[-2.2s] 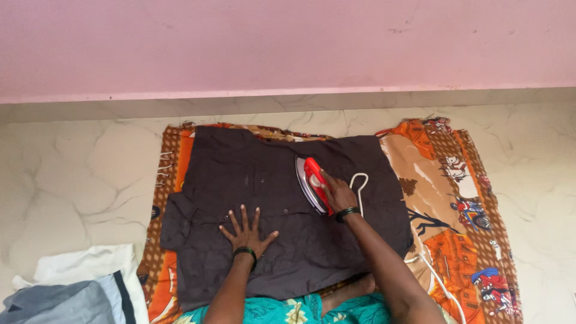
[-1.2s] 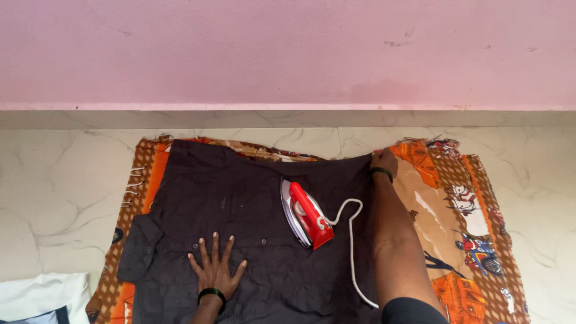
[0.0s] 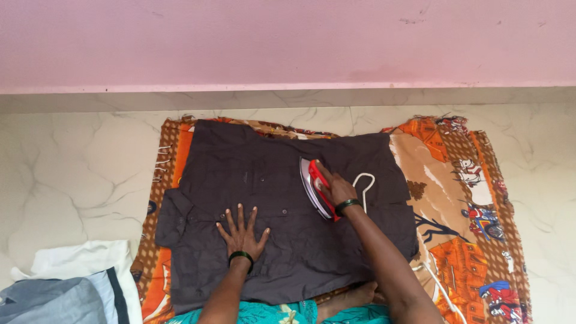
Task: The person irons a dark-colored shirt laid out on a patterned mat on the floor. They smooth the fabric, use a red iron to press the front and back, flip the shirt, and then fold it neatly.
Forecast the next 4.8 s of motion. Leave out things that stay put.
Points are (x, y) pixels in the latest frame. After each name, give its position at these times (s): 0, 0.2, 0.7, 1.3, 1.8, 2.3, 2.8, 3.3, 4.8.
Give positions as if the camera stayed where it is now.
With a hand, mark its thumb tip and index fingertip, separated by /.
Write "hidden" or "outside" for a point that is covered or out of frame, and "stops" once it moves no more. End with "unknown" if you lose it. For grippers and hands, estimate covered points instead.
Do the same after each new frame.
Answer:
red iron with white cord: (320, 189) (320, 193) (321, 168) (365, 174) (386, 167) (422, 192) (470, 252) (483, 259) (483, 259)
left hand: (268, 230)/(254, 208) (268, 229)/(253, 206) (268, 229)/(253, 207) (268, 229)/(254, 207) (270, 229)/(255, 207) (271, 228)/(256, 207) (268, 227)/(254, 205) (269, 266)/(255, 238) (260, 274)/(251, 260)
right hand: (319, 184)/(318, 160) (324, 190)/(321, 167) (323, 162)/(320, 142) (368, 168)/(370, 146) (389, 159)/(399, 140) (425, 186)/(435, 165) (473, 242)/(491, 221) (395, 252)/(407, 239) (396, 243)/(394, 235)

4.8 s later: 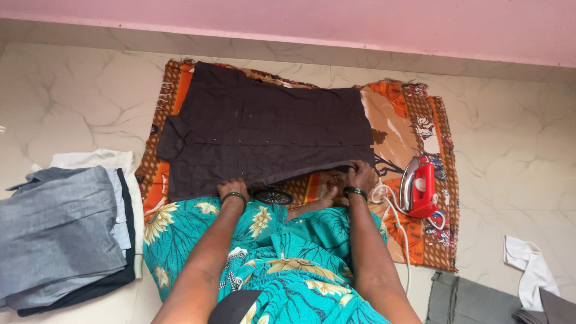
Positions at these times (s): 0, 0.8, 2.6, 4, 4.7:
dark brown button-up shirt: (268, 135) (269, 127) (276, 177) (279, 141) (279, 144)
left hand: (244, 191)/(237, 181) (226, 162)/(212, 149) outside (190, 175)/(175, 180) (202, 192)/(194, 195)
right hand: (352, 168)/(352, 163) (362, 167)/(363, 159) unknown

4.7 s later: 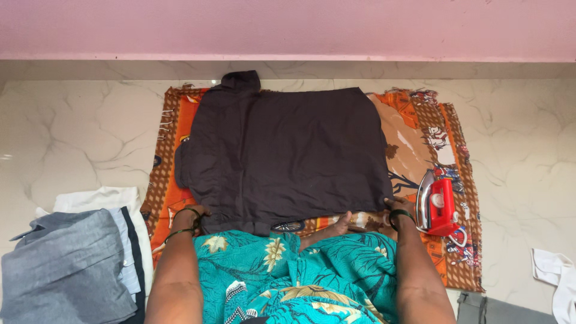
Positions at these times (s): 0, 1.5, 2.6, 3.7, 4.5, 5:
red iron with white cord: (436, 203) (436, 203) (436, 203) (437, 202) (368, 171) (289, 187)
dark brown button-up shirt: (286, 157) (287, 160) (282, 154) (278, 147) stops
left hand: (213, 212)/(205, 215) (180, 164)/(173, 171) (208, 224)/(202, 231) (265, 227)/(260, 206) (266, 223)/(258, 209) (265, 221)/(257, 212)
right hand: (383, 196)/(391, 192) (388, 204)/(399, 200) (434, 277)/(430, 268) (435, 213)/(450, 209) (379, 179)/(389, 172) (303, 189)/(307, 178)

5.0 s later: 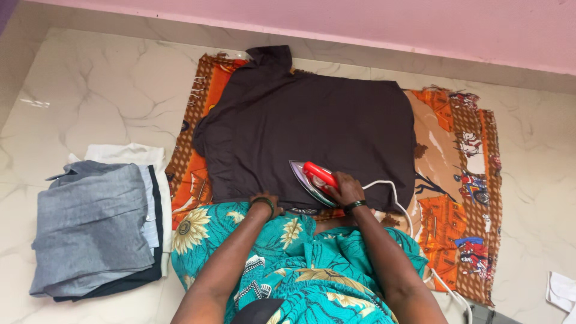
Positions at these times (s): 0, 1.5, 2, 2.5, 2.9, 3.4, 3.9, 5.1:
red iron with white cord: (316, 182) (289, 179) (275, 160) (259, 179) (252, 145) (255, 136) (264, 146) (264, 146)
left hand: (284, 211)/(276, 201) (209, 151)/(212, 155) (206, 154)/(210, 158) (207, 153)/(213, 158) (208, 152)/(214, 159) (214, 153)/(218, 159) (218, 151)/(215, 156) (245, 161)/(234, 155)
right hand: (327, 186)/(334, 175) (301, 181)/(301, 166) (284, 161)/(287, 146) (270, 179)/(264, 163) (259, 152)/(260, 135) (260, 139)/(262, 123) (307, 162)/(313, 148) (396, 155)/(402, 163)

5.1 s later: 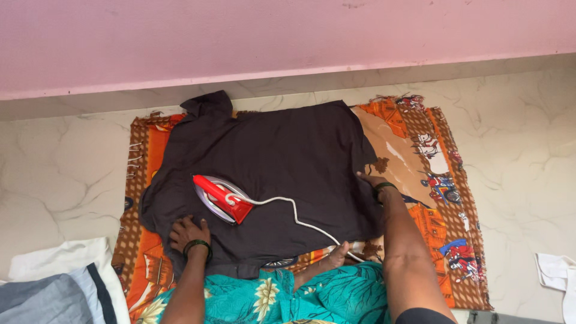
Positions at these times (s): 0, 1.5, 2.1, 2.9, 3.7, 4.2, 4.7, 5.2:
red iron with white cord: (223, 199) (223, 199) (214, 195) (214, 193) (191, 180) (194, 159) (202, 157) (242, 140)
dark brown button-up shirt: (266, 184) (266, 182) (270, 182) (242, 178) stops
left hand: (204, 221)/(190, 217) (165, 205)/(159, 206) (179, 147)/(145, 144) (187, 185)/(173, 174) unknown
right hand: (360, 170)/(369, 174) (323, 161)/(335, 155) (213, 203)/(196, 186) (210, 202)/(195, 186) (193, 185)/(173, 170) (191, 163)/(172, 148) (199, 158)/(182, 145) (238, 144)/(225, 127)

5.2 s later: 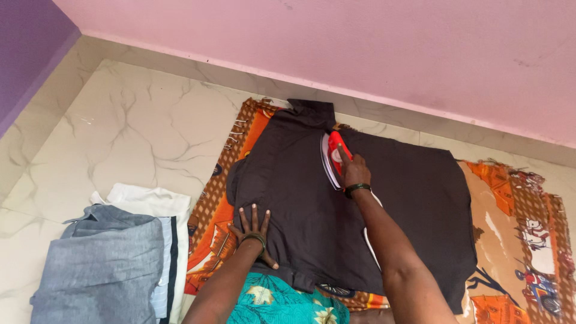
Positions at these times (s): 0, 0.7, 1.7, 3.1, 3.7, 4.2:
red iron with white cord: (337, 159) (380, 167) (435, 186) (429, 221) (342, 231) (380, 244)
right hand: (343, 165)/(338, 145) (384, 171)/(388, 151) (441, 191)/(451, 173) (434, 229)/(446, 211) (350, 245)/(353, 222) (392, 260)/(389, 235)

